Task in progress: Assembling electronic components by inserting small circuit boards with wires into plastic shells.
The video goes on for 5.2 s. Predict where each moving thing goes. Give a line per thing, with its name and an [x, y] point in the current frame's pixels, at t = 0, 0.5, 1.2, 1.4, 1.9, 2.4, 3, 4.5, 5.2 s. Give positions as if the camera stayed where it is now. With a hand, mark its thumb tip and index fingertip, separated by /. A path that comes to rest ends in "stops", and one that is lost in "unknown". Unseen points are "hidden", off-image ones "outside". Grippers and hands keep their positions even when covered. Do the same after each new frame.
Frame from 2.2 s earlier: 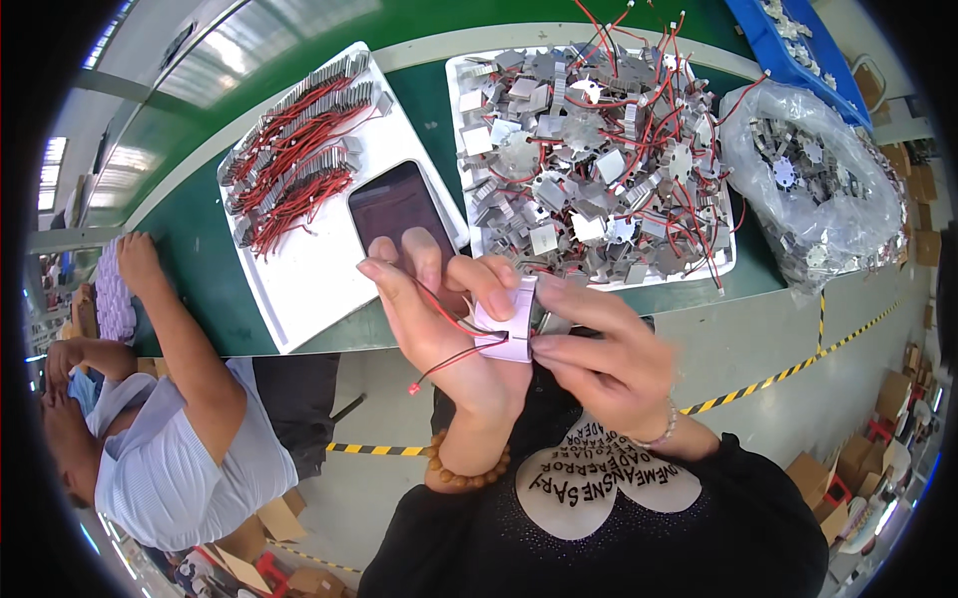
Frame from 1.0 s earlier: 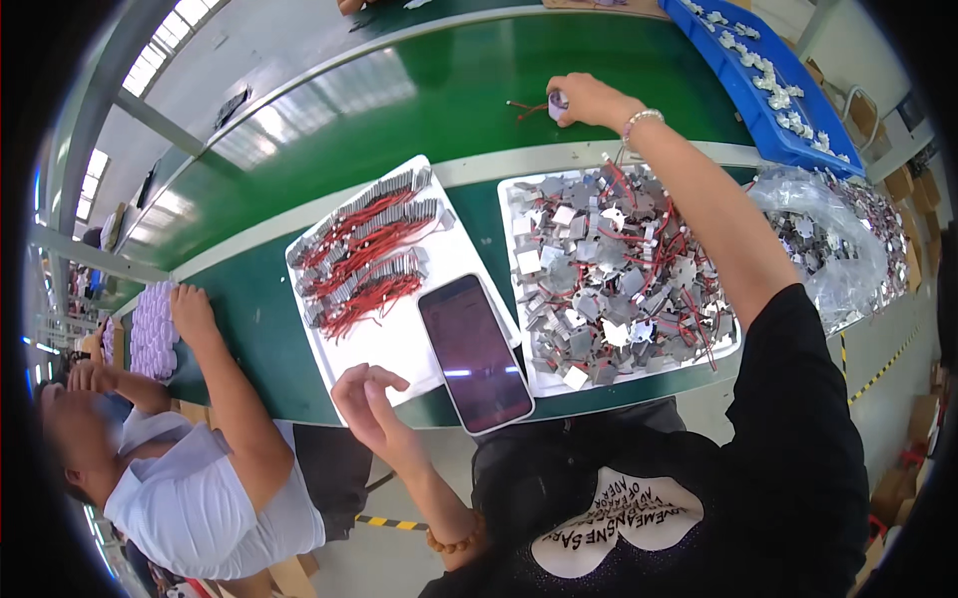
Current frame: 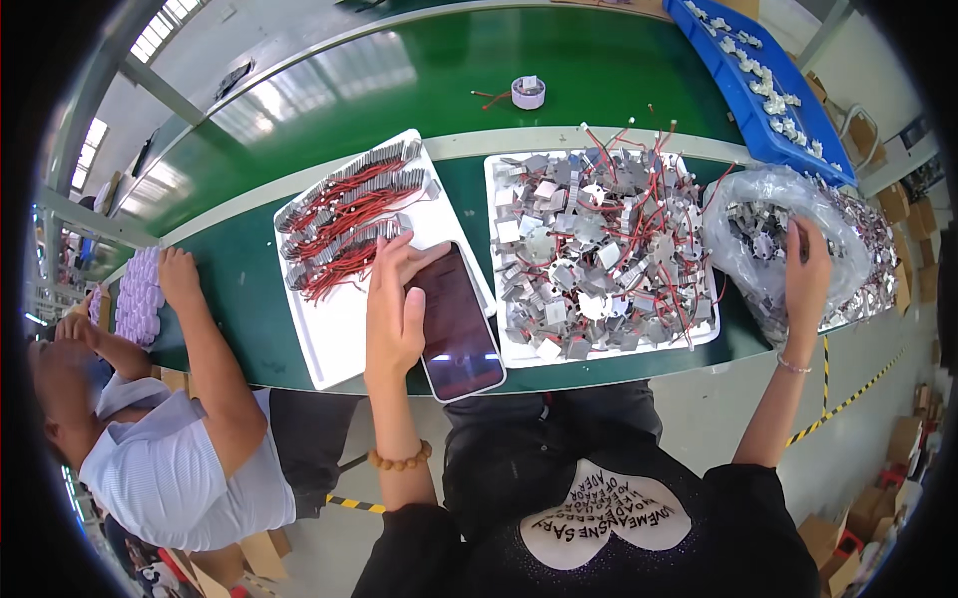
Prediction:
lilac round plastic shell: hidden [428, 106] [428, 106] [428, 106] [438, 101] [448, 96] [558, 321] [531, 366] [510, 370]
metal heat sink module with red wires: hidden hidden hidden hidden [592, 188] [716, 255] [590, 336] [575, 375] [530, 364]
left hand: [420, 288]/[416, 257] [415, 300]/[400, 258] [428, 347]/[392, 294] [399, 271]/[363, 229] [417, 116]/[388, 100] [473, 111]/[429, 51] [521, 316]/[534, 249] [455, 286]/[491, 295] [406, 314]/[432, 301]
right hand: [793, 228]/[796, 221] [797, 239]/[797, 232] [808, 239]/[804, 231] [769, 237]/[768, 221] [618, 196]/[611, 182] [762, 209]/[764, 195] [592, 340]/[592, 318] [558, 399]/[566, 347] [519, 437]/[525, 369]

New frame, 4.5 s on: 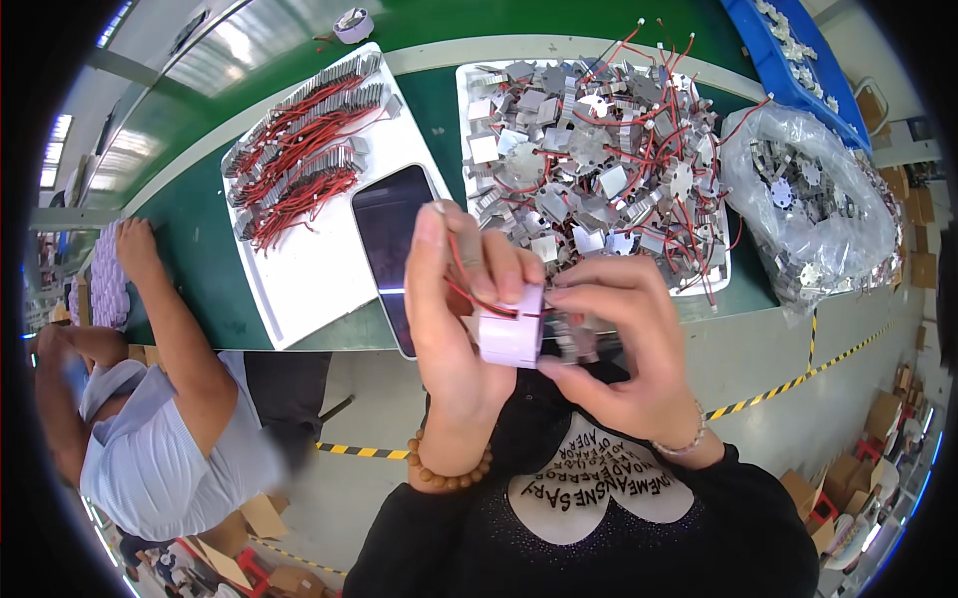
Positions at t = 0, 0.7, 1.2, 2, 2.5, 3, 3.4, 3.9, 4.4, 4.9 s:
lilac round plastic shell: [512, 324] [485, 327] [494, 254] outside stops
metal heat sink module with red wires: [569, 335] [510, 321] [537, 262] outside hidden hidden hidden hidden hidden hidden
left hand: [406, 222]/[456, 231] [349, 262]/[380, 242] [266, 285]/[300, 270] [313, 246]/[313, 237] [304, 253]/[308, 243] [268, 235]/[265, 217] [287, 253]/[288, 235] [294, 250]/[290, 228] [289, 274]/[277, 250] [313, 242]/[297, 223]
right hand: [547, 363]/[558, 301] [500, 407]/[504, 329] [545, 288]/[494, 200] outside [824, 194]/[823, 192] [781, 169]/[793, 163] [767, 182]/[780, 163] [774, 187]/[784, 169] [801, 187]/[815, 168] [804, 190]/[817, 174]

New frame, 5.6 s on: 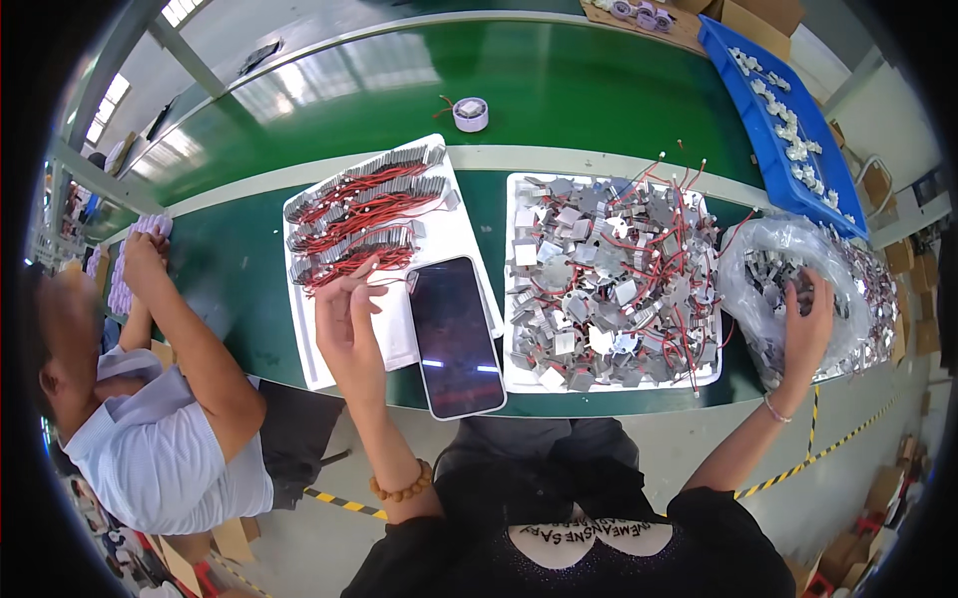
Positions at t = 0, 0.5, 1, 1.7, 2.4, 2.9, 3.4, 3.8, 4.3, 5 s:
notched metal heat sink plate: [804, 295] [852, 322] [632, 390] [623, 403] [612, 390] [586, 407] [595, 450] [604, 435] [804, 269] hidden
small square board with red wires: [412, 280] [502, 359] [613, 389] [609, 402] [602, 386] [576, 405] [606, 452] [615, 437] hidden hidden
left hand: [359, 290]/[358, 287] [438, 357]/[424, 321] [587, 394]/[587, 376] [592, 414]/[602, 400] [584, 402]/[589, 371] [574, 415]/[567, 401] [603, 478]/[619, 445] [607, 462]/[625, 424] [320, 303]/[346, 302] [310, 284]/[336, 283]
right hand: [795, 288]/[806, 272] [851, 339]/[862, 310] [641, 417]/[639, 348] [616, 432]/[621, 370] [604, 428]/[626, 373] [595, 442]/[603, 402] [620, 460]/[632, 436] [759, 447]/[743, 448] [867, 260]/[863, 249] [842, 199]/[833, 196]

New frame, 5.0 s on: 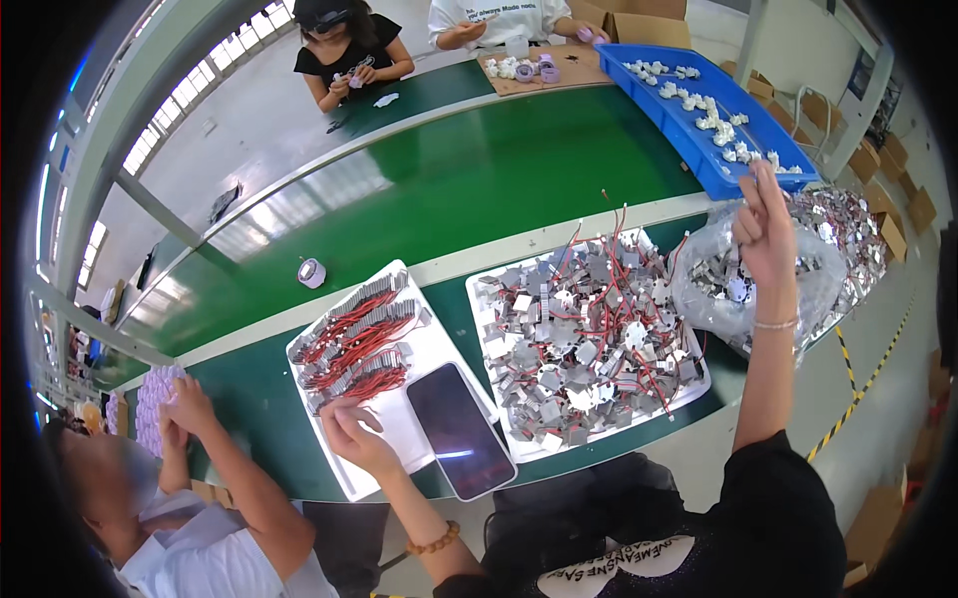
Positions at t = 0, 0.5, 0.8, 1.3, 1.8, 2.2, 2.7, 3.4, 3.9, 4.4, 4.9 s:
lilac round plastic shell: hidden hidden hidden hidden [441, 183] [439, 233] [480, 289] [583, 434] [543, 408] [582, 436] [595, 446]
left hand: [332, 409]/[353, 404] [353, 309]/[368, 309] [397, 295]/[404, 296] [383, 291]/[390, 293] [447, 237]/[420, 209] [450, 244]/[442, 211] [484, 298]/[476, 251] [562, 466]/[551, 387] [531, 429]/[494, 358] [560, 458]/[560, 389] [580, 476]/[579, 391]
right hand: [763, 172]/[753, 174] [748, 210]/[736, 210] [747, 220]/[733, 217] [735, 222]/[724, 225] [747, 268]/[749, 264] [740, 272]/[744, 269] [730, 303]/[730, 285] [584, 436]/[573, 428] [620, 431]/[603, 392] [612, 445]/[611, 430] [610, 465]/[612, 445]

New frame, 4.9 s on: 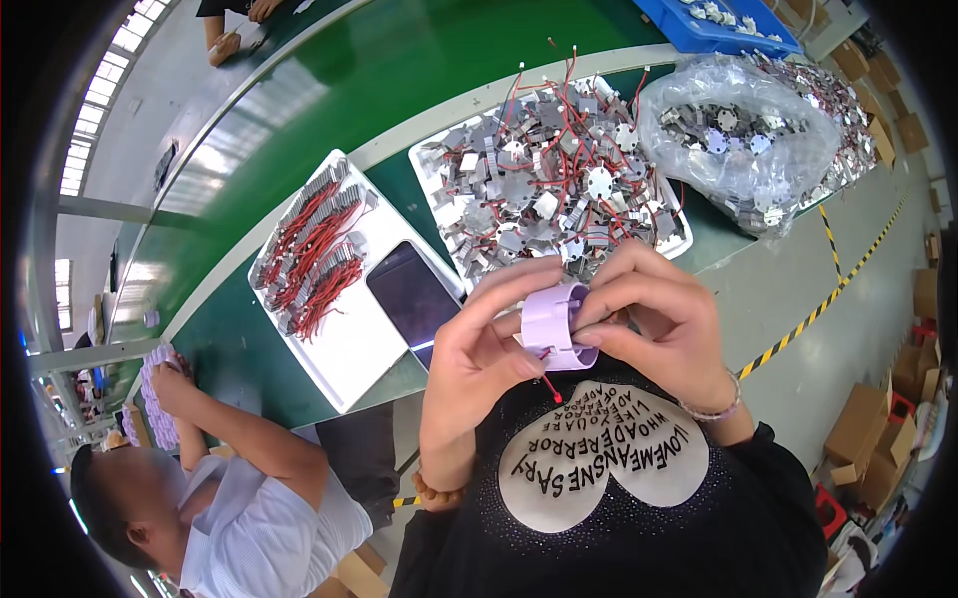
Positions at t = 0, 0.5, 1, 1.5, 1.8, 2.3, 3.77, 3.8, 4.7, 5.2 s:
notched metal heat sink plate: hidden hidden hidden [575, 325] [536, 326] [502, 326] [450, 36] [455, 35] hidden hidden
lilac round plastic shell: [558, 326] [557, 327] [545, 316] [521, 341] [494, 340] [478, 330] [428, 46] [437, 44] [374, 92] [374, 92]
left hand: [548, 362]/[537, 257] [553, 378]/[539, 298] [549, 363]/[535, 314] [473, 325]/[492, 318] [371, 304]/[405, 259] [352, 294]/[386, 254] [330, 341]/[328, 321] [338, 341]/[336, 321] [357, 314]/[358, 298] [348, 322]/[354, 307]
right hand: [584, 344]/[582, 320] [582, 351]/[579, 332] [590, 349]/[588, 335] [548, 365]/[553, 325] [538, 366]/[535, 291] [532, 344]/[514, 318] [447, 57]/[449, 32] [453, 55]/[455, 31] [762, 129]/[765, 131] [642, 173]/[637, 135]

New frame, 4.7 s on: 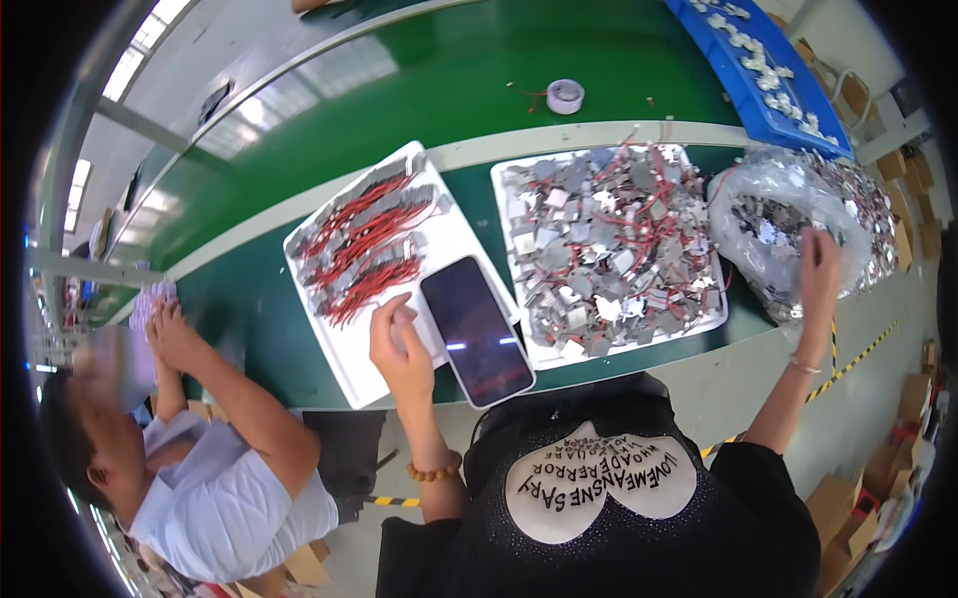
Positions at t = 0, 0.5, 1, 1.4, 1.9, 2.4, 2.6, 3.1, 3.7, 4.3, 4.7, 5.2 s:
metal heat sink module with red wires: hidden hidden [681, 178] hidden hidden hidden hidden hidden hidden hidden hidden [607, 346]
lilac round plastic shell: hidden hidden hidden hidden hidden hidden hidden [477, 49] [467, 36] [574, 291] [596, 341] [574, 334]
left hand: [400, 316]/[404, 299] [389, 321]/[397, 307] [394, 319]/[402, 307] [380, 321]/[392, 311] [372, 210]/[384, 202] [371, 213]/[384, 206] [371, 215]/[383, 210] [468, 95]/[458, 75] [474, 25]/[473, 28] [569, 296]/[552, 262] [609, 376]/[603, 305] [567, 332]/[559, 308]
right hand: [806, 231]/[808, 232] [710, 254]/[716, 220] [736, 103]/[714, 105] [786, 202]/[786, 193] [774, 199]/[769, 197] [768, 193]/[767, 195] [765, 196]/[764, 197] [765, 202]/[764, 201] [762, 203]/[764, 200] [605, 355]/[604, 335] [630, 373]/[629, 354] [614, 356]/[624, 343]

